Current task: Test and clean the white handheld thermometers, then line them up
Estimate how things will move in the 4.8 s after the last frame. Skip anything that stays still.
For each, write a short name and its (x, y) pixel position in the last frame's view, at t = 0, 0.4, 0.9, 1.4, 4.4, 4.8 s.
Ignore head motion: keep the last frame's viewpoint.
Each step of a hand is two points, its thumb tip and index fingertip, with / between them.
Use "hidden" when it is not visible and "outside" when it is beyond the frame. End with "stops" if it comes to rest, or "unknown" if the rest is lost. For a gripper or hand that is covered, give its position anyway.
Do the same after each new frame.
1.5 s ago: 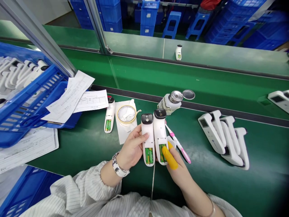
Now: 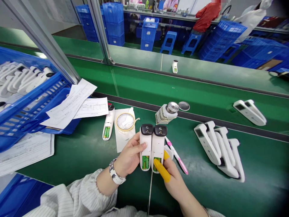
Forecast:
white handheld thermometer: (146, 147) (141, 145) (146, 145) (147, 146) outside hidden
white handheld thermometer: (158, 148) (160, 145) (159, 144) (160, 145) outside hidden
left hand: (149, 142)/(150, 132) (136, 132)/(143, 128) (146, 138)/(145, 127) (149, 142)/(146, 127) unknown
right hand: (155, 160)/(150, 149) (163, 159)/(155, 149) (156, 162)/(157, 141) (154, 166)/(156, 143) outside outside

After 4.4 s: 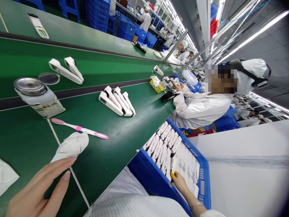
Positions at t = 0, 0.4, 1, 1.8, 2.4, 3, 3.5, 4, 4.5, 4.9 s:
white handheld thermometer: (65, 72) (65, 72) (2, 101) hidden hidden hidden hidden hidden hidden hidden
white handheld thermometer: (75, 69) (75, 69) (43, 97) outside outside hidden outside hidden outside hidden
right hand: (168, 171)/(169, 171) (169, 138)/(168, 137) unknown

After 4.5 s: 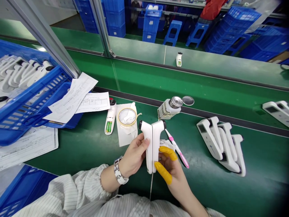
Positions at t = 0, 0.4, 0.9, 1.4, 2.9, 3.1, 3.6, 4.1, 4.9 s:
white handheld thermometer: (148, 146) (149, 147) (149, 148) (149, 148) (150, 150) (150, 148) (154, 147) (157, 149) (149, 153)
white handheld thermometer: (156, 146) (157, 147) (161, 151) (161, 150) (165, 153) (169, 150) (163, 146) (167, 145) (166, 144)
left hand: (150, 138)/(153, 135) (149, 138)/(153, 133) (150, 140)/(151, 130) (149, 139)/(150, 129) (153, 143)/(154, 134) (149, 138)/(149, 128) (153, 143)/(152, 128) (159, 149)/(160, 134) (153, 141)/(157, 140)
right hand: (156, 162)/(158, 148) (156, 161)/(160, 142) (161, 155)/(159, 141) (168, 151)/(164, 143) (169, 153)/(166, 142) (174, 149)/(166, 141) (168, 152)/(167, 139) (174, 151)/(169, 142) (170, 147)/(165, 143)

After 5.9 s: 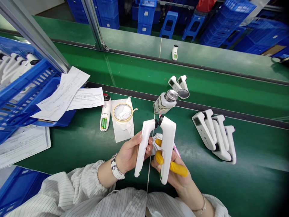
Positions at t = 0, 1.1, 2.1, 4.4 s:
white handheld thermometer: (144, 147) (144, 148) (144, 149) (124, 137)
white handheld thermometer: (167, 149) (166, 152) (176, 145) (146, 140)
left hand: (144, 136)/(149, 134) (144, 136)/(148, 137) (145, 137)/(151, 133) (124, 126)/(128, 124)
right hand: (169, 161)/(161, 148) (167, 161)/(159, 149) (182, 143)/(177, 159) (149, 129)/(148, 117)

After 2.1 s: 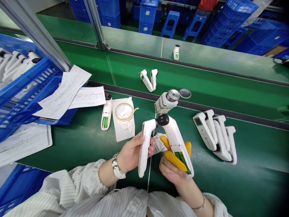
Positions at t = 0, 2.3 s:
white handheld thermometer: (145, 148) (126, 136)
white handheld thermometer: (177, 145) (147, 139)
left hand: (147, 136)/(152, 132) (126, 125)/(130, 123)
right hand: (183, 143)/(178, 158) (150, 128)/(150, 116)

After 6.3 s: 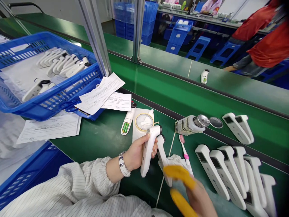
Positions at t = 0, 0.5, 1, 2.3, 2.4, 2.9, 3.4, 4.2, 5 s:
white handheld thermometer: (149, 151) (151, 151) (148, 151) (150, 153) (151, 153) (151, 152) (145, 150) (148, 151) (145, 161)
white handheld thermometer: (164, 160) (162, 153) (160, 147) (158, 160) (158, 160) (159, 160) (167, 162) (160, 158) (160, 158)
pair of white thermometers: (239, 128) (239, 128) (239, 128) (239, 128) (239, 128) (239, 128) (239, 128) hidden outside
left hand: (150, 133)/(157, 142) (150, 134)/(156, 142) (147, 129)/(155, 137) (148, 134)/(160, 137) (146, 134)/(161, 136) (150, 132)/(160, 135) (144, 126)/(157, 132) (149, 130)/(158, 136) (148, 133)/(160, 137)
right hand: (172, 187)/(168, 167) (168, 157)/(167, 149) (163, 155)/(166, 147) (155, 165)/(159, 150) (154, 165)/(159, 150) (156, 165)/(160, 150) (169, 166)/(173, 152) unknown

